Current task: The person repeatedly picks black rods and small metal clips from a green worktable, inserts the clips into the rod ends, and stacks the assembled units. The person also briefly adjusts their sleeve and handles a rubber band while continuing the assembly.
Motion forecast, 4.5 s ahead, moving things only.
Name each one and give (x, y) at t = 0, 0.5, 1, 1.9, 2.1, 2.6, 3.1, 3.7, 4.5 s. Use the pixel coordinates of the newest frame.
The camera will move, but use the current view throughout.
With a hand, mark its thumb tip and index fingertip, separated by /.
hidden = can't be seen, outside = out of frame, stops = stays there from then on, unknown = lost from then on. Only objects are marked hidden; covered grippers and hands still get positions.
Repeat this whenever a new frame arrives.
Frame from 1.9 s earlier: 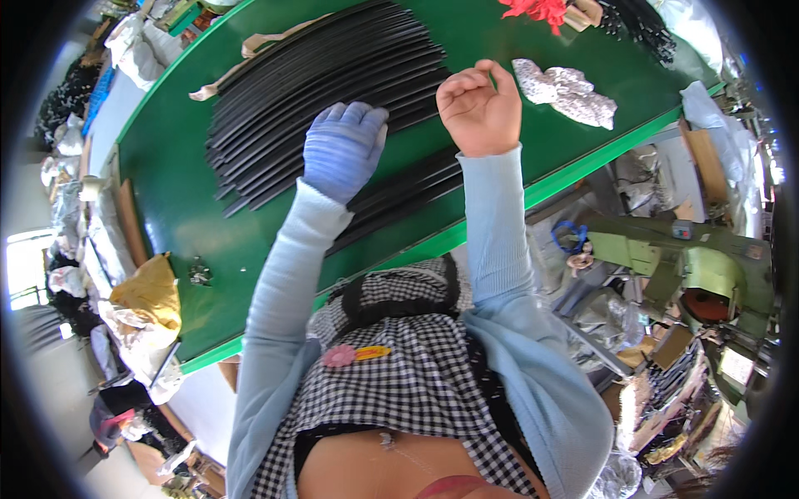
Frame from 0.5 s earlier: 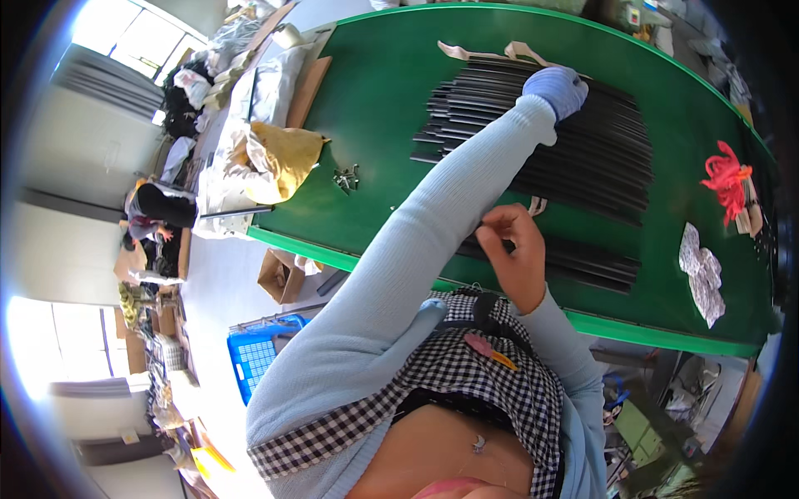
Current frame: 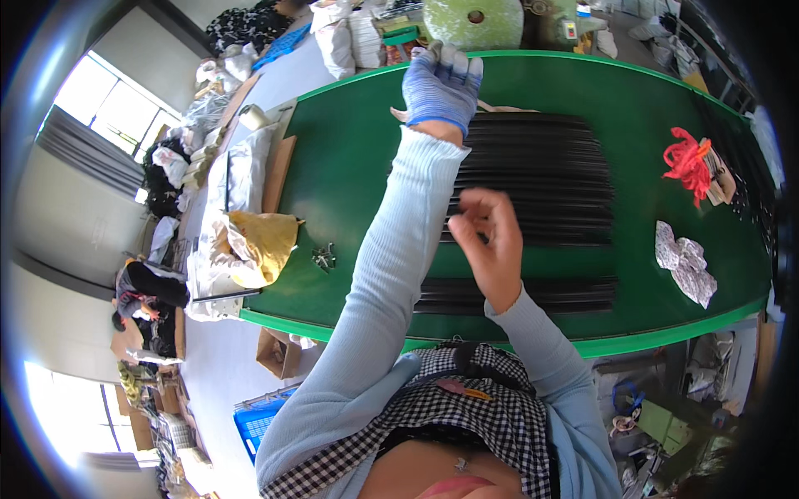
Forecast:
left hand: (429, 51)/(437, 46) (452, 49)/(467, 43) (457, 57)/(471, 46) (596, 308)/(606, 256) (583, 313)/(589, 287) (524, 357)/(534, 356) (533, 321)/(539, 303) (431, 90)/(432, 84) (492, 111)/(490, 105)
right hand: (448, 225)/(462, 202) (499, 258)/(513, 244) (510, 247)/(516, 235) (667, 195)/(657, 182) (659, 198)/(650, 187) (683, 204)/(670, 190) (660, 195)/(643, 182) (419, 312)/(419, 297) (396, 384)/(385, 372)

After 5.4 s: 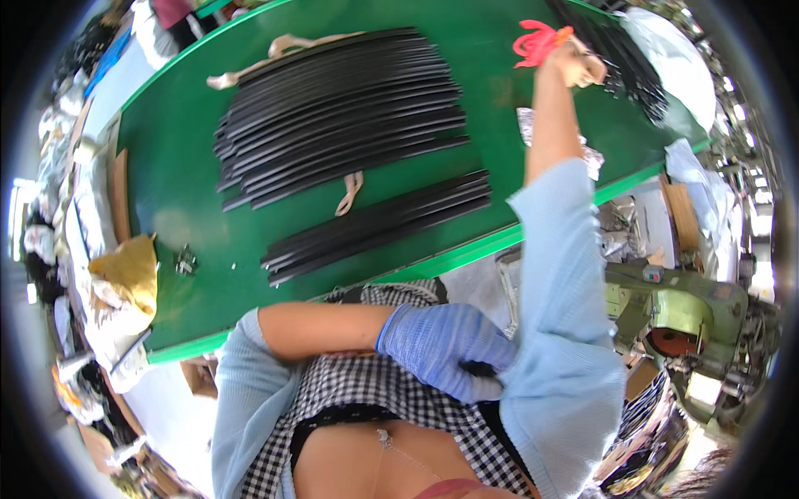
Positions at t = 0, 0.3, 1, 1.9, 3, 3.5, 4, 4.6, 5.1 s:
left hand: (495, 379)/(501, 363) (422, 82)/(427, 86) (323, 205)/(329, 196) (210, 264)/(202, 257) (224, 228)/(211, 224) (217, 175)/(217, 172) (280, 168)/(285, 165) (318, 171)/(314, 170) (392, 290)/(390, 268)
right hand: (561, 39)/(554, 42) (373, 209)/(370, 208) (307, 123)/(305, 131) (363, 212)/(358, 212) (249, 278)/(249, 268) (245, 261)/(251, 254) (284, 239)/(294, 236) (290, 223)/(298, 217) (325, 120)/(328, 120)

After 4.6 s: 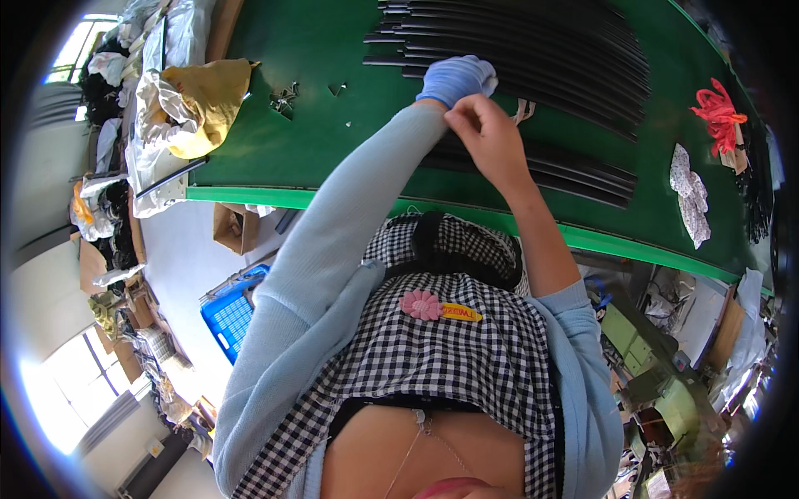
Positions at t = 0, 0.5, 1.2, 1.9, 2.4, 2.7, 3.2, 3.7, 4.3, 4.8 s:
left hand: (487, 75)/(481, 72) (530, 235)/(535, 211) (487, 56)/(485, 48) (454, 70)/(453, 69) (245, 146)/(241, 142) (294, 122)/(289, 111) (278, 108)/(294, 100) (328, 78)/(354, 69) outside (563, 213)/(551, 195)
right hand: (453, 109)/(462, 108) (525, 34)/(522, 35) (488, 75)/(490, 73) (483, 127)/(490, 126) (653, 271)/(650, 268) (654, 214)/(655, 208) (690, 196)/(685, 188) (435, 223)/(443, 211) (350, 263)/(345, 253) outside

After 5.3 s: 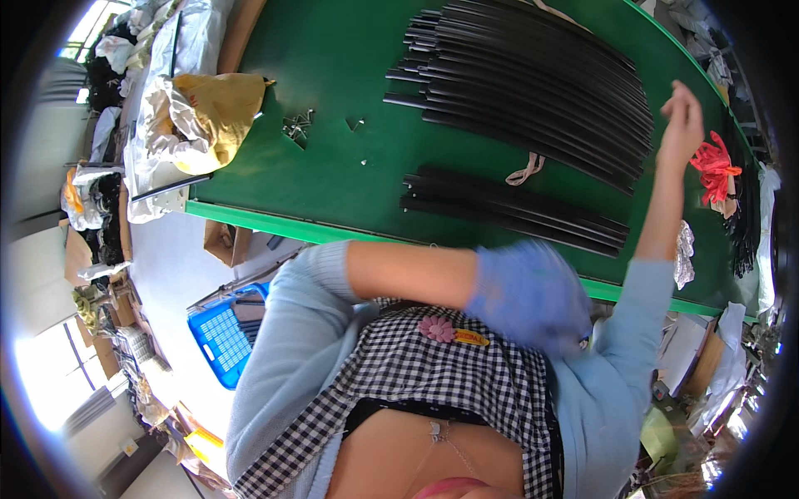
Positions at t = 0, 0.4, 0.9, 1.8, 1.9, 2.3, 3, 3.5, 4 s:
small metal spring clip: (355, 124) (362, 131) (437, 142) (464, 144) (468, 144) (483, 145) hidden hidden (447, 148)
left hand: (552, 334)/(561, 324) (370, 133)/(356, 122) (425, 130)/(427, 131) (482, 169)/(483, 161) (506, 164)/(505, 153) (466, 140)/(469, 136) (452, 183)/(448, 151) (461, 214)/(460, 167) (437, 137)/(440, 142)
right hand: (679, 98)/(673, 89) (511, 191)/(508, 189) (424, 207)/(439, 197) (428, 224)/(434, 220) (425, 227)/(430, 226) (419, 237)/(428, 228) (444, 167)/(439, 189) (466, 173)/(468, 193) (504, 144)/(512, 127)

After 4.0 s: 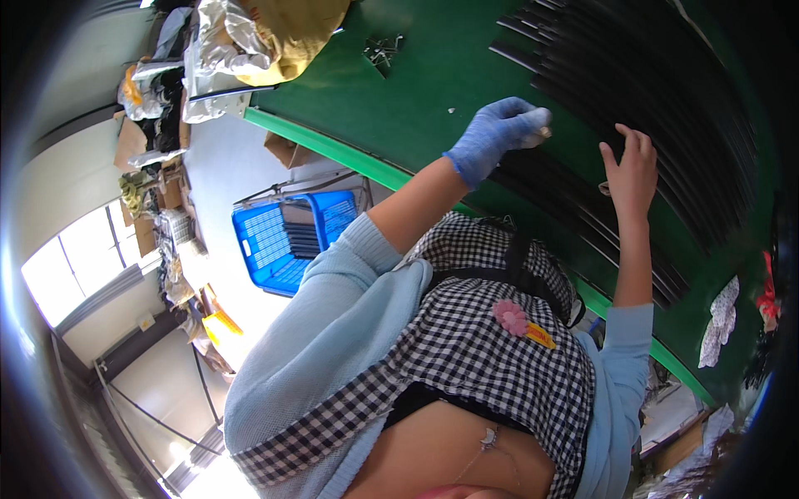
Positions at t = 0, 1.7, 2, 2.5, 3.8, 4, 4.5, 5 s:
small metal spring clip: (544, 130) (565, 192) (541, 205) (539, 200) hidden hidden hidden hidden
black rod: hidden (682, 269) (660, 282) (623, 257) (583, 257) (587, 250) (574, 248) (565, 245)
left hand: (536, 113)/(537, 118) (532, 179)/(552, 156) (508, 199)/(524, 174) (507, 206)/(516, 168) (497, 212)/(543, 215) (501, 213)/(548, 200) (495, 233)/(493, 202) (431, 147)/(428, 130)
right hand: (603, 141)/(617, 126) (751, 225)/(708, 195) (746, 356)/(748, 333) (695, 329)/(698, 303) (673, 309)/(675, 290) (674, 312)/(677, 294) (652, 299)/(646, 283) (629, 291)/(616, 278)

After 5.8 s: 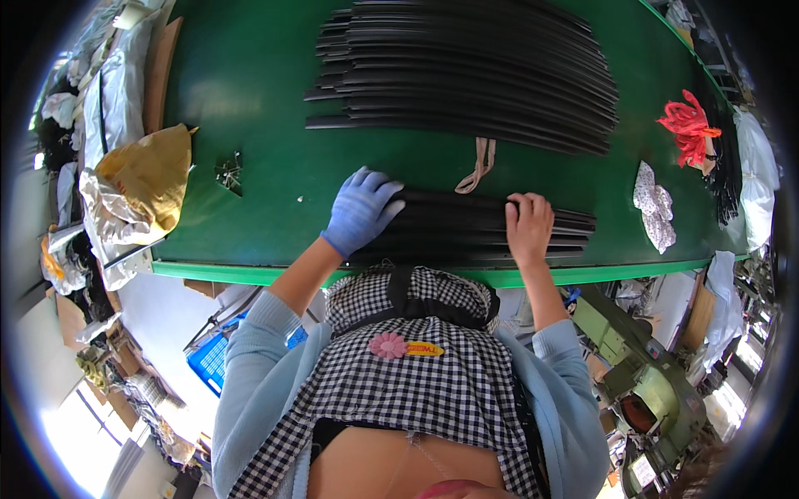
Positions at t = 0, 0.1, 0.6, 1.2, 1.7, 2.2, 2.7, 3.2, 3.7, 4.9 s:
black rod: (457, 130) (457, 130) (451, 148) (457, 179) stops
few black rods held together: hidden hidden (468, 123) (475, 138) (575, 179) (442, 151) (444, 163) stops
black rod: hidden hidden hidden hidden hidden (469, 106) (456, 109) (416, 145) (552, 172) hidden
left hand: (399, 201)/(395, 187) (390, 209)/(387, 195) (332, 161)/(333, 143) (380, 137)/(387, 112) (463, 227)/(467, 191) (429, 178)/(433, 151) (354, 119)/(353, 92) (272, 164)/(266, 150) (400, 206)/(395, 193) (384, 98)/(384, 61)
right hand: (509, 206)/(514, 198) (503, 216)/(506, 208) (481, 190)/(483, 181) (485, 175)/(482, 171) (587, 153)/(587, 143) (449, 168)/(444, 141) (467, 142)/(470, 116) (462, 140)/(472, 112) (602, 141)/(660, 166) (448, 134)/(447, 116)

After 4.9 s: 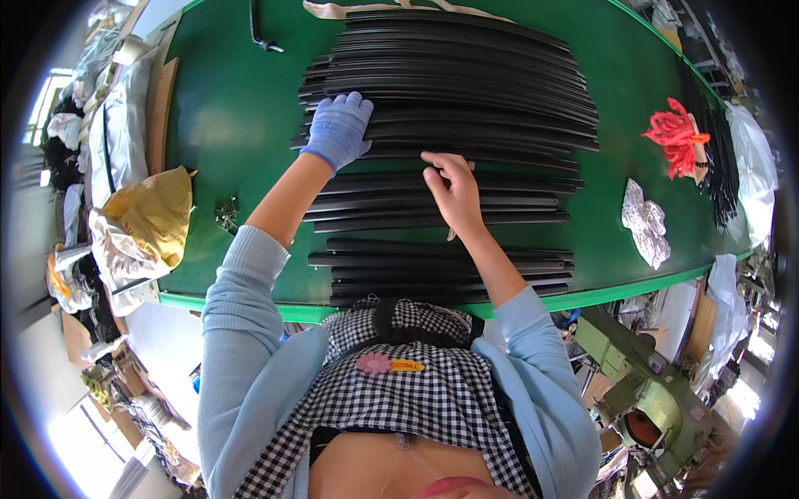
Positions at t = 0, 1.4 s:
left hand: (366, 142)/(365, 105) (397, 283)/(397, 263)

